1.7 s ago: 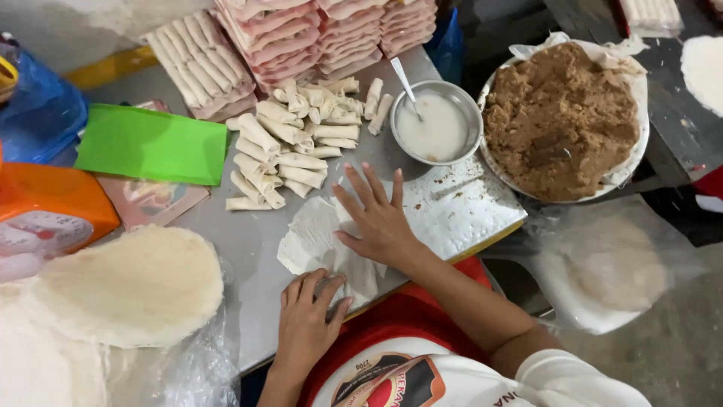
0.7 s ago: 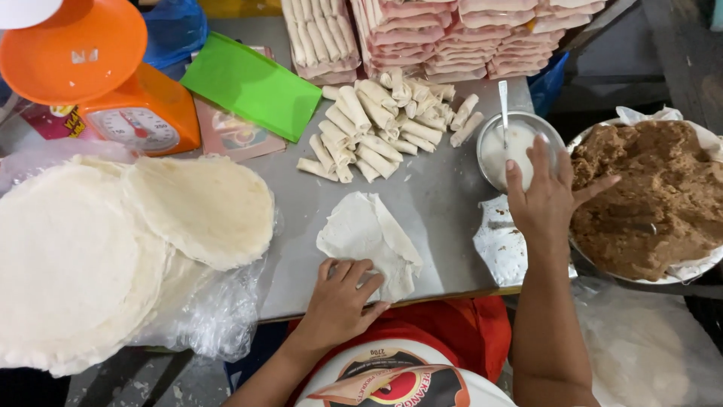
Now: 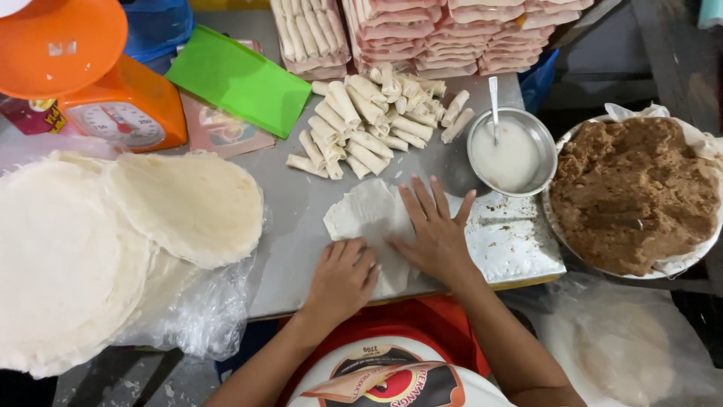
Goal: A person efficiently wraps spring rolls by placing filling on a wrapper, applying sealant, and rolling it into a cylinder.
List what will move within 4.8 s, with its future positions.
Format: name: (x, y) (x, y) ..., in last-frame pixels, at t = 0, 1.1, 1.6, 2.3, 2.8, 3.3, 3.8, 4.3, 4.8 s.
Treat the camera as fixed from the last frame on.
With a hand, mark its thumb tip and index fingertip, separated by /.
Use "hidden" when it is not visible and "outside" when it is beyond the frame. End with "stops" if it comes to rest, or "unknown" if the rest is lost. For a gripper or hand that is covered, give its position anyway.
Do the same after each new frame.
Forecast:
thin white spring roll wrapper: (371, 232) (367, 240) (365, 242) (356, 240) (371, 241) stops
metal fork: (621, 220) (621, 220) (621, 220) (621, 220) (610, 219) (599, 217) (571, 210) (420, 254) (394, 260)
left hand: (377, 267)/(374, 255) (382, 305)/(378, 275) (380, 309)/(374, 275) (375, 302)/(374, 282) (365, 292)/(372, 283) (361, 287)/(375, 282) (365, 291)/(376, 282) (373, 296)/(374, 291) (375, 297)/(376, 289)
right hand: (392, 238)/(401, 188) (395, 240)/(397, 199) (498, 165)/(513, 145) (365, 229)/(358, 196) (606, 232)/(614, 222) (616, 229)/(610, 239) (621, 236)/(599, 217) (473, 258)/(443, 253) (445, 256)/(418, 254)

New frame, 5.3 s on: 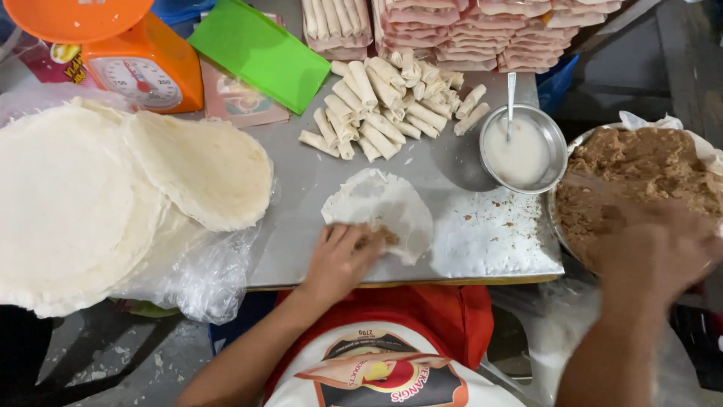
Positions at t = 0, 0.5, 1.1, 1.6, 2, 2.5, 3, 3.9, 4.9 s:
thin white spring roll wrapper: (377, 215) (378, 199) (379, 208) (369, 203) (377, 203) (378, 199) (380, 195) (388, 180) (397, 62)
small stack of round wrappers: (203, 171) (203, 171) (203, 171) (203, 171) (203, 171) (203, 171) (203, 171) (203, 171) (355, 188)
metal fork: (604, 194) (612, 238) stops
left hand: (379, 244)/(381, 238) (364, 237)/(377, 212) (340, 237)/(348, 226) (338, 228)/(343, 222) (358, 233)/(369, 211) (364, 210)/(372, 207) (370, 202)/(370, 195) (343, 208)/(360, 176) (338, 229)/(344, 207)
right hand: (627, 235)/(638, 226) (378, 233)/(379, 227) (415, 247)/(404, 223) (385, 239)/(361, 214) (385, 236)/(378, 204) (384, 215)/(379, 211) (385, 208)/(384, 193) (416, 180)/(405, 167) (363, 241)/(354, 233)

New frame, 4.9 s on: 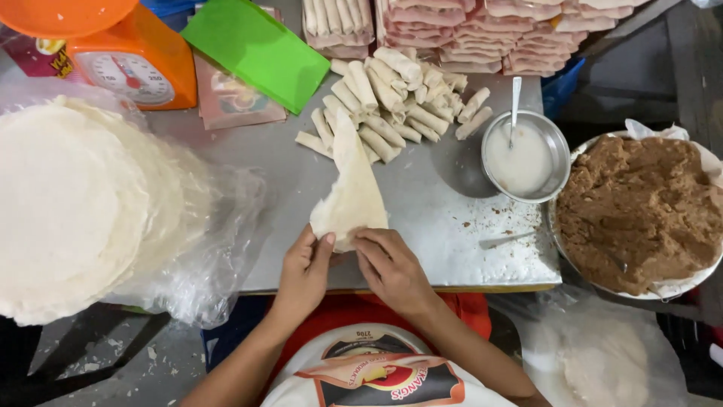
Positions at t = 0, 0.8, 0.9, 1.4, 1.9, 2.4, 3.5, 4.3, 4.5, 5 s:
thin white spring roll wrapper: hidden hidden hidden (318, 220) (356, 268) (366, 194) (348, 242) (373, 271) (398, 217) (385, 224)
thin white spring roll wrapper: hidden hidden hidden hidden hidden hidden (338, 205) (260, 185) stops
small stack of round wrappers: (350, 192) (364, 207) (376, 202) (406, 214) (251, 101) (202, 98) stops
left hand: (332, 236)/(338, 213) (327, 228)/(339, 222) (338, 231)/(348, 225) (291, 211)/(285, 204) (358, 258)/(367, 250) (335, 207)/(336, 202) (307, 222)/(319, 195) (346, 267)/(373, 243) (362, 227)/(381, 221) (369, 264)/(380, 264)
right hand: (358, 249)/(348, 242) (370, 238)/(376, 222) (353, 240)/(362, 234) (428, 223)/(424, 195) (288, 237)/(276, 165) (375, 194)/(372, 184) (386, 238)/(383, 219) (391, 286)/(383, 272) (459, 217)/(443, 208) (496, 172)/(509, 145)

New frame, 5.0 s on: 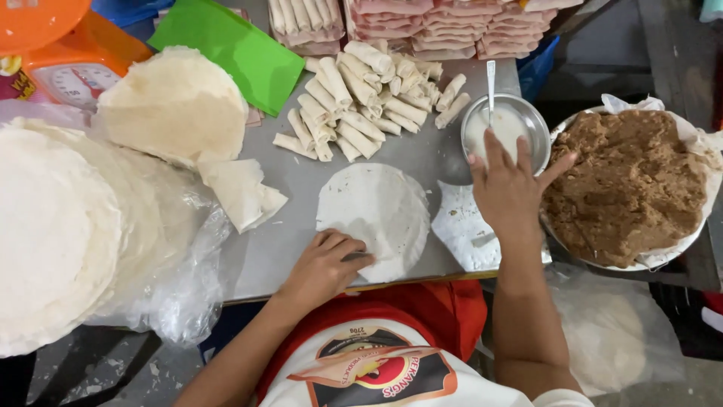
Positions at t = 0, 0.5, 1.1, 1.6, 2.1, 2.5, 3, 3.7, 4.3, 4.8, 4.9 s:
thin white spring roll wrapper: (373, 220) (360, 218) (373, 221) (373, 223) (373, 223) (372, 224) (372, 223) (377, 203) (369, 202) (363, 213) (352, 215)
metal fork: hidden hidden hidden (590, 223) (601, 205) (575, 200) (406, 236) (573, 200) stops
left hand: (360, 262)/(371, 260) (362, 275)/(366, 268) (359, 274)/(374, 263) (358, 274)/(374, 263) (358, 274)/(374, 264) (357, 276)/(370, 267) (362, 275)/(369, 268) (368, 227)/(372, 204) (323, 228)/(333, 215) (334, 242)/(337, 235) (324, 250)/(333, 244)
right hand: (478, 158)/(488, 131) (351, 219)/(350, 183) (575, 247)/(572, 242) (588, 248)/(592, 244) (618, 238)/(606, 230) (607, 233)/(587, 201) (461, 246)/(432, 239) (423, 207)/(429, 195) (405, 241)/(394, 225) (404, 248)/(391, 229) (374, 267)/(349, 241)

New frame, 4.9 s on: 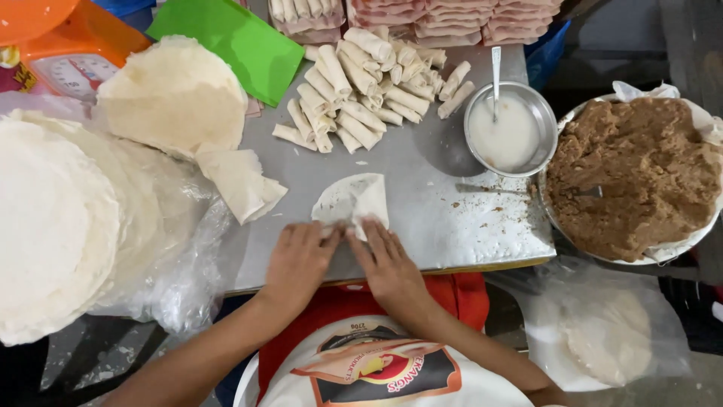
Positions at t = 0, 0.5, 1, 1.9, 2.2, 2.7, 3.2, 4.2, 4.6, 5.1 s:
thin white spring roll wrapper: (354, 206) (368, 211) (368, 204) (369, 184) (348, 28) (341, 55) stops
thin white spring roll wrapper: (241, 183) (241, 183) (241, 183) (241, 183) (244, 180) (354, 215) (371, 205) (375, 213) stops
metal fork: (581, 192) (581, 192) (581, 192) hidden hidden hidden hidden hidden hidden (596, 192)
left hand: (325, 241)/(334, 234) (358, 232)/(359, 231) (357, 202)/(356, 202) (338, 198)/(357, 173) (283, 215)/(250, 167) (309, 203)/(333, 187) (368, 228)/(370, 217) (369, 276)/(372, 258) (372, 272)/(375, 254) (378, 272)/(378, 259)
right hand: (375, 257)/(350, 231) (377, 237)/(367, 236) (378, 204)/(374, 202) (384, 187)/(375, 179) (353, 61)/(357, 70) (383, 211)/(374, 202) (492, 145)/(513, 121) (507, 203)/(513, 186) (609, 221)/(603, 205) (625, 193)/(615, 218)

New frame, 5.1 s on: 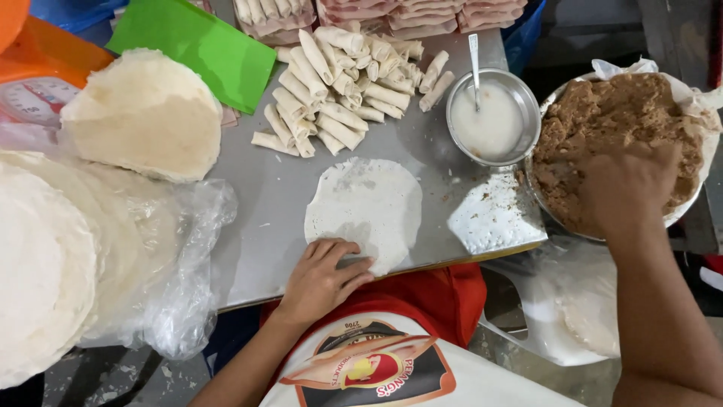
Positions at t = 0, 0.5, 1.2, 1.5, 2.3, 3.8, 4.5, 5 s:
thin white spring roll wrapper: (364, 215) (362, 214) (363, 217) (363, 214) (368, 192) (355, 189) (355, 177) (357, 165)
metal fork: (582, 177) (538, 178) (385, 226) (375, 206) (570, 188) stops
left hand: (371, 276)/(370, 262) (366, 270)/(367, 263) (363, 272)/(357, 275) (364, 270)/(354, 277) (357, 221)/(361, 190) (346, 221)/(354, 208) (357, 191)/(354, 182) (347, 171)/(343, 163)
right hand: (610, 176)/(602, 202) (593, 164)/(598, 172) (429, 225)/(400, 224) (407, 217)/(380, 211) (418, 195)/(412, 172) (368, 223)/(363, 208) (362, 187)/(360, 183) (365, 170)/(356, 157)

